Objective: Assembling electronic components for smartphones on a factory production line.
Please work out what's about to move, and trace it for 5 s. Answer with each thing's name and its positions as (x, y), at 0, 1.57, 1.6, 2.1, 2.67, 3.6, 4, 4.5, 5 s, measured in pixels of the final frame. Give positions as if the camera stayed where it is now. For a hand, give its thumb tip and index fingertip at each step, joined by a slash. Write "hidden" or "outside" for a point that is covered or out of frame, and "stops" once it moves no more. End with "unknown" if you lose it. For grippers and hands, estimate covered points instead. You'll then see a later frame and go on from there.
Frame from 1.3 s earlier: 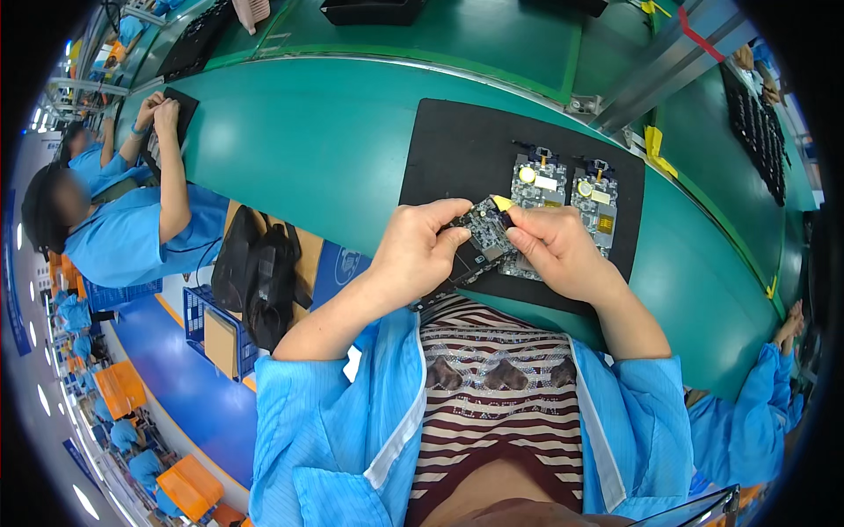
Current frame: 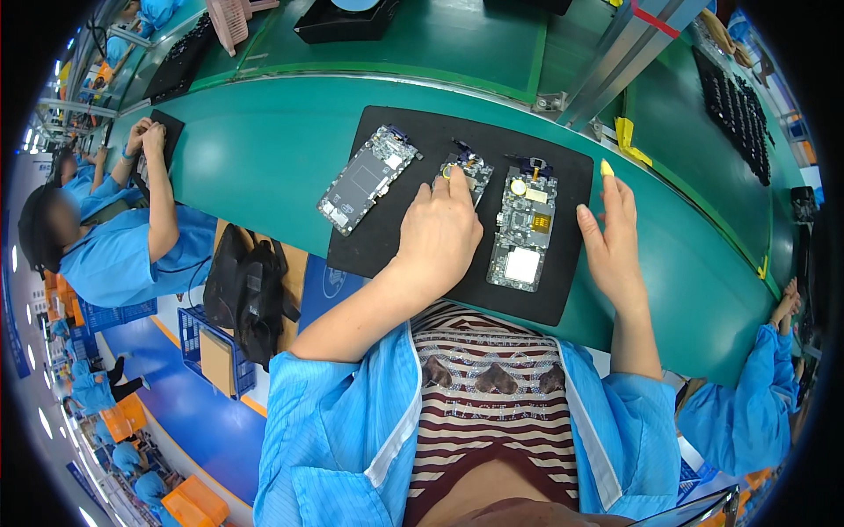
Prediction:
smartphone circuit board: (455, 198) (462, 249) (462, 249) (465, 246) (461, 247) (416, 195) stops
smartphone circuit board: (524, 228) (524, 228) (524, 228) (524, 228) (524, 228) (524, 228) (511, 220) (473, 245) (486, 255)
left hand: (467, 215)/(455, 168) (455, 242)/(459, 230) (455, 241)/(459, 230) (455, 241)/(456, 231) (449, 236)/(450, 231) (456, 197)/(445, 152) (513, 224)/(488, 184) (471, 228)/(481, 219) (475, 242)/(480, 241)
right hand: (583, 209)/(609, 170) (519, 216)/(496, 195) (519, 216)/(496, 194) (515, 210)/(493, 193) (502, 219)/(488, 210) (586, 227)/(579, 196) (580, 233)/(557, 185) (549, 198)/(532, 166) (533, 222)/(510, 201)

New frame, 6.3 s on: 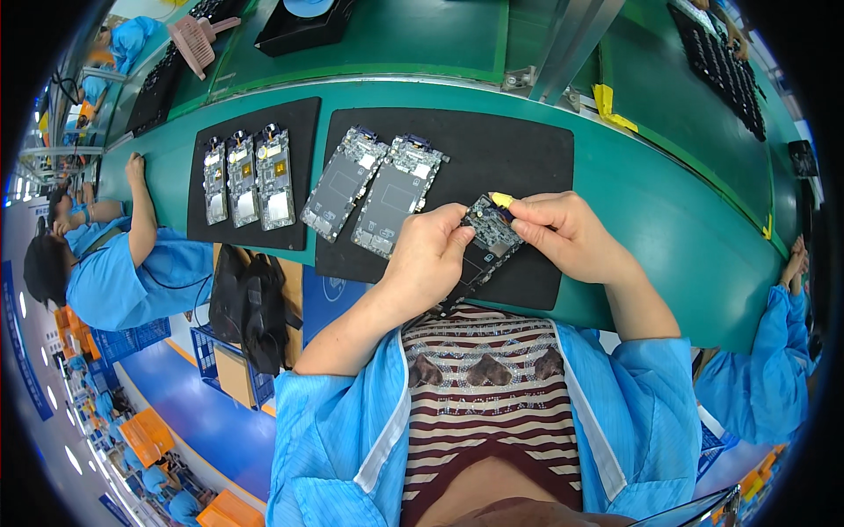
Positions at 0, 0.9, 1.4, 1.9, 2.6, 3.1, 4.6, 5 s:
black work mat: (451, 195) (444, 203) (503, 212) (709, 291) (721, 278) (780, 309) stops
smartphone circuit board: (477, 250) (515, 223) (515, 223) (515, 223) (515, 223) (515, 223) hidden hidden
black work mat: (253, 175) (253, 175) (253, 175) (253, 175) (260, 181) (327, 172) (474, 209) (474, 209)
smartphone circuit board: (215, 180) (215, 180) (215, 180) (215, 180) (215, 180) (215, 180) (421, 250) (430, 256)
left hand: (469, 228)/(471, 228) (438, 180)/(417, 144) (394, 185)/(371, 167) (603, 239)/(602, 208) (214, 156)/(199, 155) (239, 184)/(227, 188) (427, 231)/(439, 211) (437, 238)/(446, 230)
right hand: (514, 226)/(498, 212) (561, 214)/(576, 162) (594, 237)/(622, 200) (584, 265)/(603, 234) (694, 226)/(710, 203) (573, 217)/(582, 175) (517, 193)/(497, 164) (484, 211)/(466, 183)

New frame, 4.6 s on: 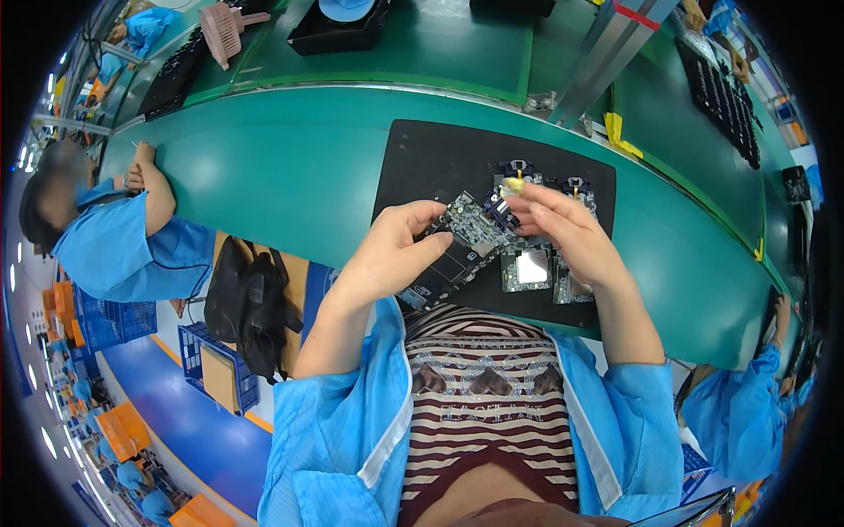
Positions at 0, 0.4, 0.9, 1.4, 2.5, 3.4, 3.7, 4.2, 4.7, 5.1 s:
smartphone circuit board: (451, 250) (459, 258) (475, 251) (478, 247) (478, 244) (479, 248) (479, 249) (472, 257) (417, 209) (394, 206)
left hand: (448, 237)/(460, 219) (457, 245)/(465, 239) (467, 245)/(474, 233) (467, 243)/(472, 229) (467, 237)/(470, 223) (467, 238)/(470, 226) (469, 238)/(472, 227) (459, 245)/(462, 236) (413, 174)/(394, 155) (534, 234)/(493, 160)
right hand: (535, 206)/(516, 179) (503, 222)/(486, 196) (514, 220)/(499, 191) (517, 220)/(492, 204) (516, 213)/(491, 190) (514, 212)/(490, 191) (514, 215)/(491, 195) (506, 233)/(487, 214) (615, 215)/(634, 184) (585, 246)/(605, 208)

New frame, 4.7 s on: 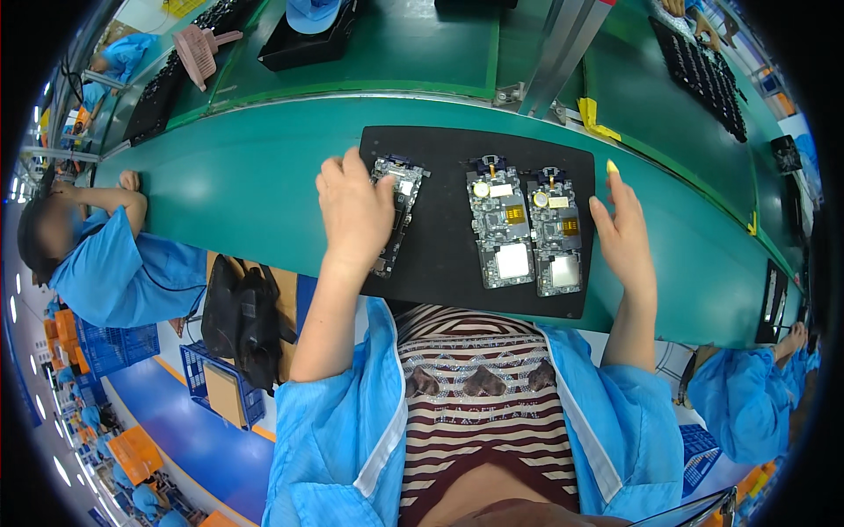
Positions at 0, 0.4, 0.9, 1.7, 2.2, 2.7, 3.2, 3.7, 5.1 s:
smartphone circuit board: (392, 213) (368, 213) stops
smartphone circuit board: (500, 224) (490, 224) (450, 211) (471, 261) (473, 261) (480, 258) (480, 254) (478, 257) (426, 216)
smartphone circuit board: (557, 233) (557, 233) (557, 233) (557, 233) (557, 233) (557, 233) (557, 233) (557, 233) (495, 264)
left hand: (385, 179)/(366, 162) (514, 227)/(463, 157) (464, 231)/(452, 191) (465, 248)/(477, 237) (462, 249)/(467, 240) (470, 251)/(470, 228) (467, 238)/(469, 223) (466, 237)/(468, 232) (486, 248)/(499, 231)
right hand: (596, 200)/(613, 166) (567, 234)/(585, 193) (569, 233)/(588, 193) (513, 215)/(489, 200) (517, 224)/(492, 205) (518, 220)/(492, 199) (517, 220)/(494, 199) (512, 236)/(492, 219) (539, 215)/(515, 192)

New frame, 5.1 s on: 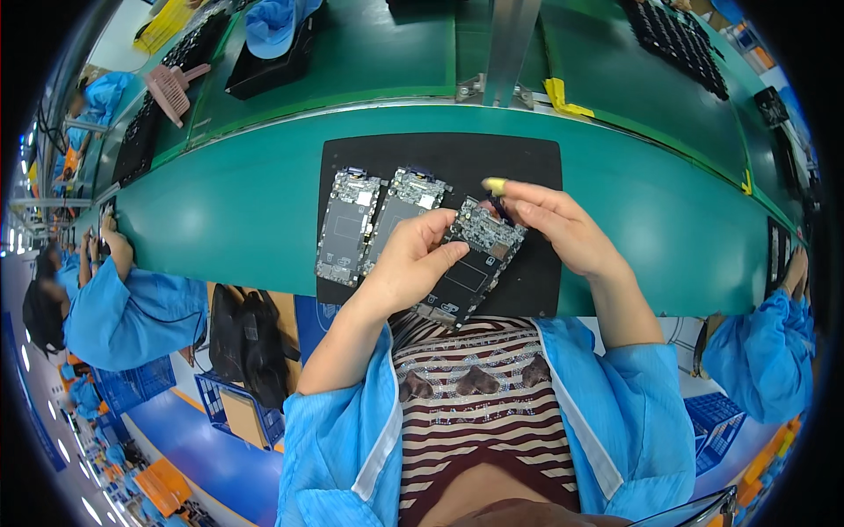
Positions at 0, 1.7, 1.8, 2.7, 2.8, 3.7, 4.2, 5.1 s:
black work mat: (442, 219) (442, 219) (442, 219) (442, 219) (442, 219) (555, 221) (691, 239) (700, 262)
smartphone circuit board: (471, 263) (471, 253) (471, 252) (490, 238) (502, 229) (746, 276) stops
left hand: (466, 247)/(478, 228) (457, 242)/(459, 227) (458, 241)/(461, 229) (484, 216)/(485, 199) (496, 209)/(486, 177) (451, 225)/(436, 197) (535, 211)/(545, 187) (541, 192)/(532, 157)
right hand: (516, 208)/(490, 187) (512, 218)/(483, 196) (510, 219)/(486, 196) (525, 215)/(506, 189) (549, 197)/(547, 154) (613, 233)/(645, 199) (581, 238)/(589, 204) (523, 178)/(518, 143)

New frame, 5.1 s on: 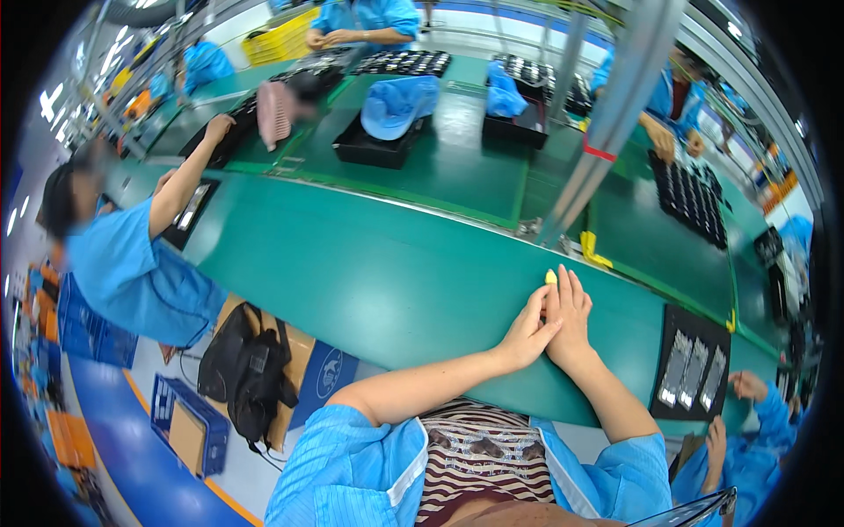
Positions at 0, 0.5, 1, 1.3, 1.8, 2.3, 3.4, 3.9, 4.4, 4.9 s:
left hand: (560, 322)/(558, 293) (563, 302)/(563, 267) (569, 331)/(570, 278) (572, 340)/(573, 284) (572, 349)/(566, 276) (574, 352)/(571, 281) (567, 340)/(557, 278) (568, 340)/(557, 278) (567, 345)/(560, 284) (567, 349)/(561, 289)
right hand: (546, 309)/(550, 280) (530, 274)/(537, 244) (537, 288)/(540, 253) (553, 277)/(554, 248) (565, 265)/(544, 248) (569, 280)/(538, 250) (563, 272)/(534, 267) (567, 278)/(536, 273) (569, 276)/(539, 274) (570, 280)/(539, 284)

